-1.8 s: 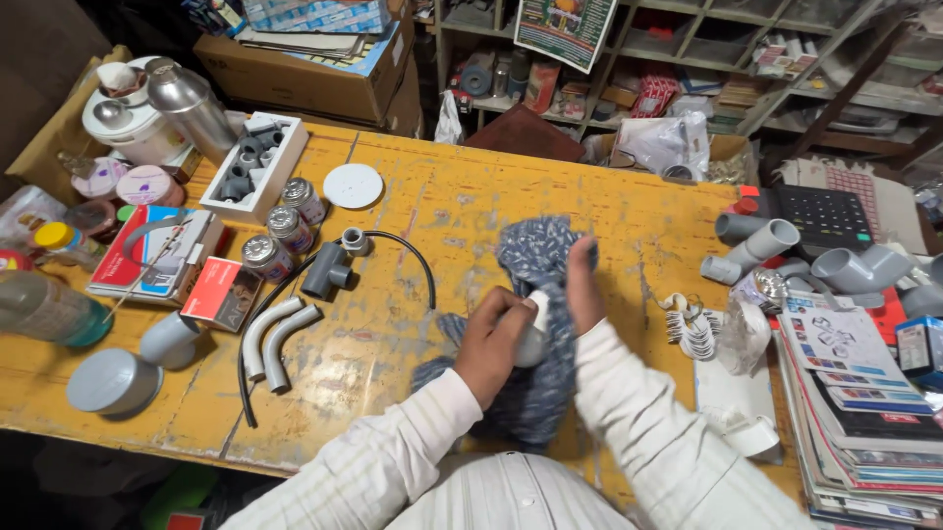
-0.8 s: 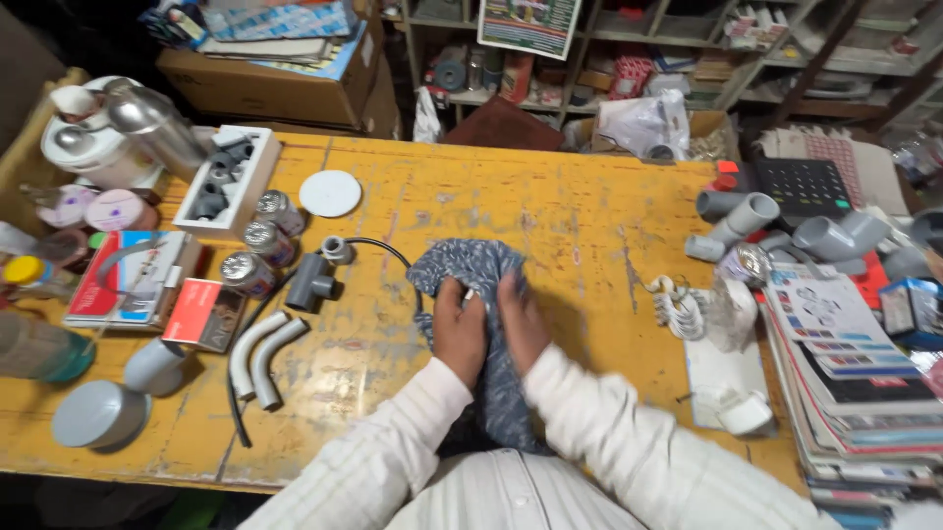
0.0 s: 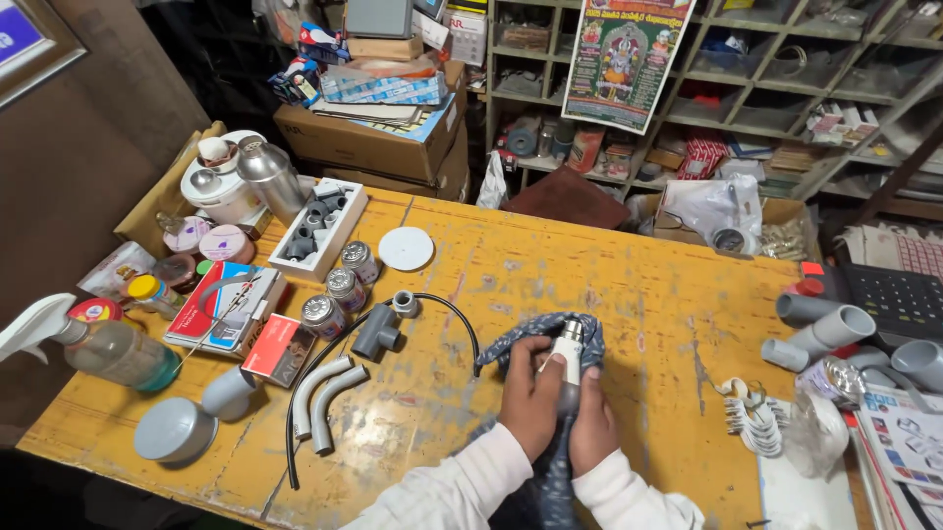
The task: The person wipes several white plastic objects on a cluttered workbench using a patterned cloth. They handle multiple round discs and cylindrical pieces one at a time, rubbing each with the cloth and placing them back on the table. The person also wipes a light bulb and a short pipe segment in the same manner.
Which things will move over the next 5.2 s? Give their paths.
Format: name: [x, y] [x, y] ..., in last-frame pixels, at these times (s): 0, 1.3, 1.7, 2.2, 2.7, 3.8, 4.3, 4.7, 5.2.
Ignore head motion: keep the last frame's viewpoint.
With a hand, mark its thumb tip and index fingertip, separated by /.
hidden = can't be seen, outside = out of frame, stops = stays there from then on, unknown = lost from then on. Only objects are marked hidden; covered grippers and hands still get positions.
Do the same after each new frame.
dark blue patterned cloth: [548, 386] [530, 427] [538, 426] [538, 426] [538, 426] [568, 462] [497, 454] [503, 434] [548, 469]
white light bulb: [566, 368] hidden [284, 312] stops
small light gray pipe coupling: [785, 355] [785, 355] [785, 355] [743, 324] [489, 420] [498, 453] [533, 481] [570, 510] [547, 464]
left hand: [556, 360]/[556, 349] [313, 292]/[306, 278] [335, 321]/[334, 304] [485, 416]/[489, 409] [488, 421]/[491, 388] [493, 453]/[489, 417] [521, 486]/[546, 456] [560, 499]/[555, 458] [537, 450]/[530, 433]
right hand: [594, 369]/[564, 366] [575, 416]/[580, 404] [649, 372]/[653, 360] [740, 335]/[741, 309] [569, 428]/[571, 416] [556, 482]/[550, 442] [566, 434]/[545, 429] [582, 428]/[564, 437] [577, 448]/[577, 428]

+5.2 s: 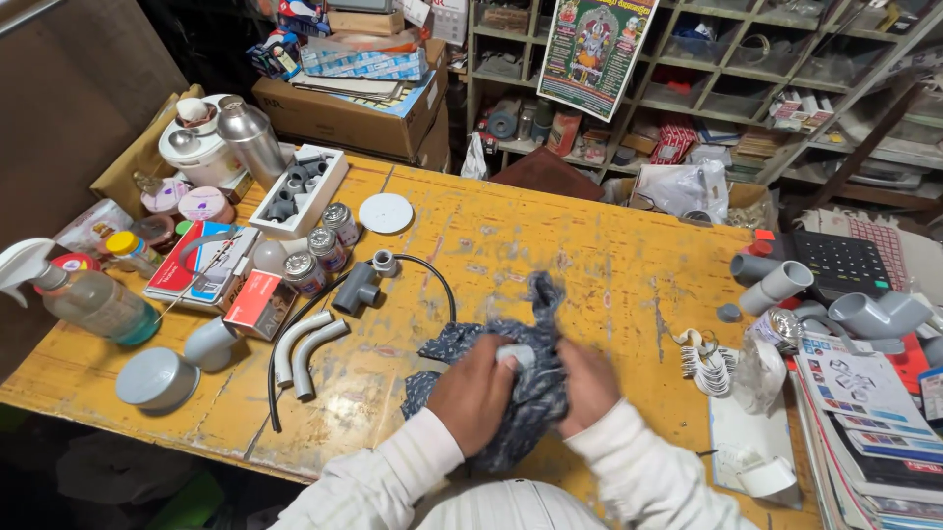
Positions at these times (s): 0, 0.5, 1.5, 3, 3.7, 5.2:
dark blue patterned cloth: [519, 380] [480, 349] [502, 375] [527, 391] [512, 376] [493, 416]
small light gray pipe coupling: [516, 356] [506, 347] [484, 328] [502, 339] [509, 356] [511, 363]
left hand: [509, 364]/[504, 353] [526, 364]/[516, 367] [483, 340]/[488, 341] [503, 364]/[492, 339] [513, 356]/[525, 360] [518, 368]/[520, 348]
right hand: [545, 364]/[546, 349] [543, 350]/[533, 344] [534, 361]/[526, 344] [569, 311]/[542, 318] [533, 379]/[536, 338] [533, 368]/[509, 374]

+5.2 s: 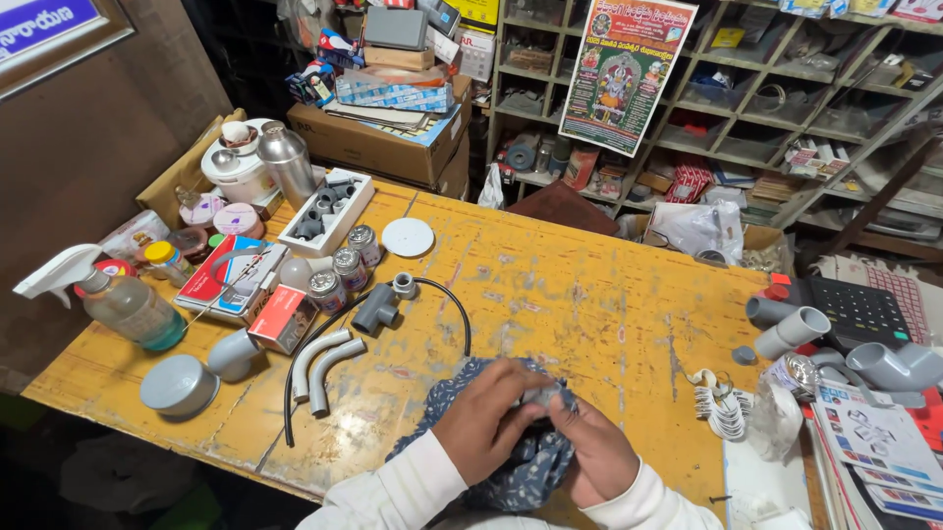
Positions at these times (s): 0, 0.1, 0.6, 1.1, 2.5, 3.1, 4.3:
dark blue patterned cloth: [508, 449] [509, 449] [548, 418] [542, 373] [548, 405] [543, 406] [498, 401]
small light gray pipe coupling: [542, 397] [535, 401] [496, 383] [535, 375] [561, 348] [565, 349] hidden
left hand: [537, 402]/[540, 382] [535, 409]/[545, 386] [476, 367]/[499, 385] [540, 391]/[535, 384] [544, 377]/[542, 344] [543, 364]/[556, 343] [338, 233]/[347, 222]
right hand: [550, 404]/[525, 408] [549, 406]/[526, 407] [553, 418]/[554, 395] [554, 391]/[549, 365] [554, 382]/[545, 368] [554, 387]/[548, 368] [549, 445]/[549, 435]

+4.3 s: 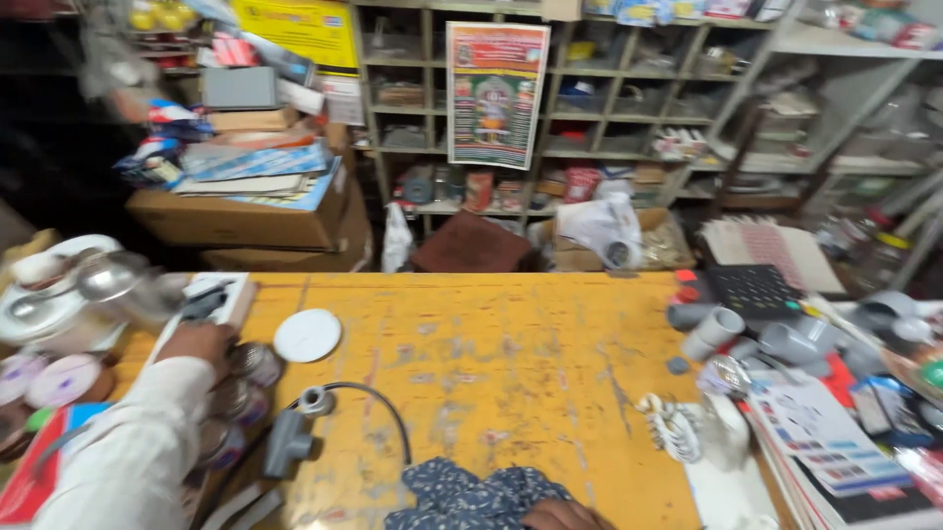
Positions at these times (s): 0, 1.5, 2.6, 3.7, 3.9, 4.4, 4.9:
dark blue patterned cloth: [471, 498] outside [578, 472] outside outside outside [534, 512]
long light gray pipe reducer: [712, 334] [427, 473] outside [472, 494] [467, 491] [453, 484] [437, 476]
left hand: [231, 358]/[239, 339] [393, 526]/[436, 504] outside outside outside outside outside
right hand: outside/[537, 518] outside/[572, 519] [708, 416]/[679, 393] unknown

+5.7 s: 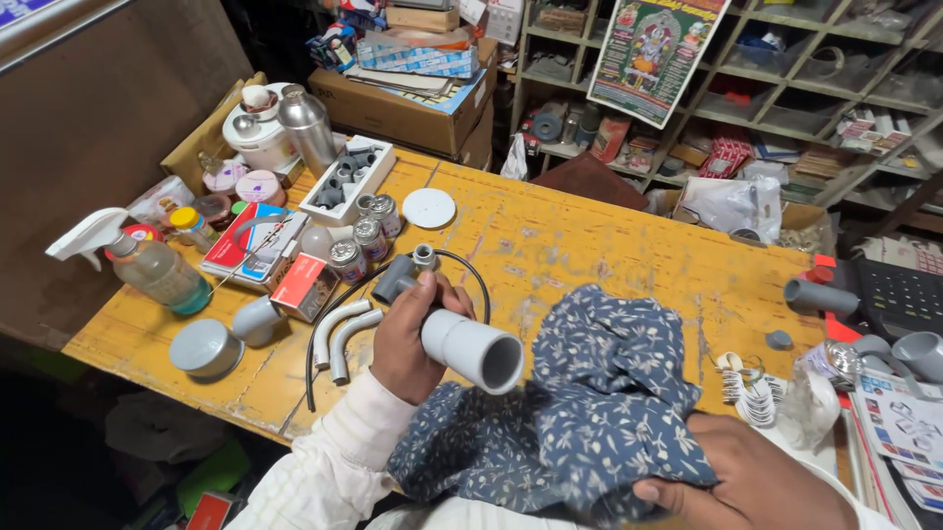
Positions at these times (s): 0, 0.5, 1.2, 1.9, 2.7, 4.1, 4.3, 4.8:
dark blue patterned cloth: [582, 412] [525, 396] [549, 417] [526, 394] [482, 376] stops
long light gray pipe reducer: [470, 350] [516, 396] [490, 359] [440, 389] [517, 415] [556, 426] [573, 443] [577, 373]
left hand: [423, 273]/[450, 306] [473, 327]/[492, 353] [451, 305]/[464, 330] [411, 366]/[423, 377] [472, 365]/[482, 376] [502, 380]/[512, 400] [517, 384]/[526, 403] [518, 367]/[525, 366]
right hand: [656, 493]/[677, 493] [549, 478]/[544, 401] [637, 414]/[642, 390] [626, 375]/[625, 353] [522, 445]/[524, 415] [610, 475]/[620, 424] [585, 484]/[580, 441] [607, 387]/[579, 374]

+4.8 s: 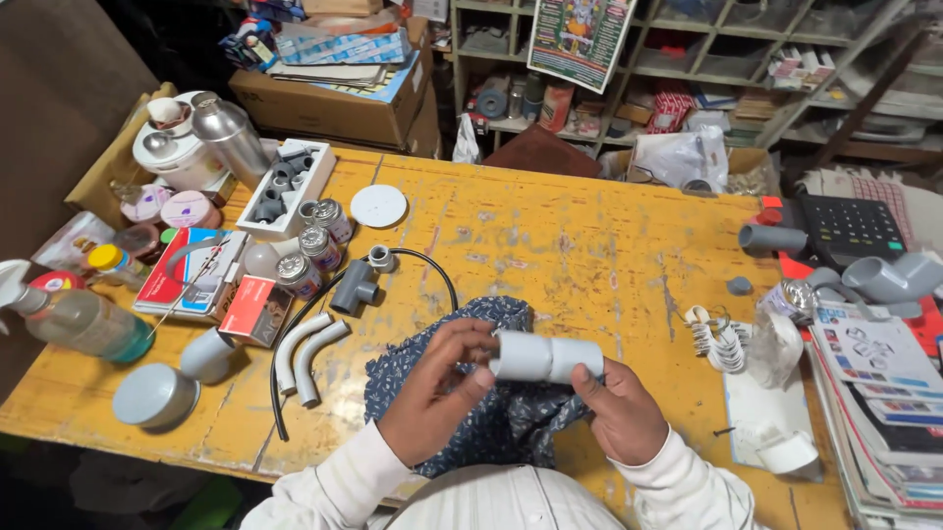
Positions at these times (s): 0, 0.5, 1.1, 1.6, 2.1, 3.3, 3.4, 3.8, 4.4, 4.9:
dark blue patterned cloth: [479, 395] [479, 395] [479, 395] [479, 378] [480, 365] [482, 348] [482, 348] [512, 354] [496, 377] [499, 375]
long light gray pipe reducer: [547, 359] [521, 378] [527, 384] [564, 380] [588, 370] [471, 383] [453, 380] [406, 346] [457, 351] [456, 349]
left hand: [485, 368]/[493, 364] [479, 370]/[509, 384] [470, 378]/[467, 387] [392, 287]/[400, 301] [450, 368]/[441, 299] [472, 377]/[483, 379] [452, 369]/[468, 375] [380, 336]/[407, 337] [452, 343]/[453, 335] [447, 344]/[450, 336]
right hand: [578, 368]/[550, 358] [547, 388]/[553, 366] [529, 420]/[530, 366] [566, 411]/[568, 359] [597, 401]/[595, 352] [521, 367]/[509, 357] [517, 332]/[524, 324] [575, 312]/[568, 305] [492, 417]/[497, 353] [509, 416]/[511, 384]

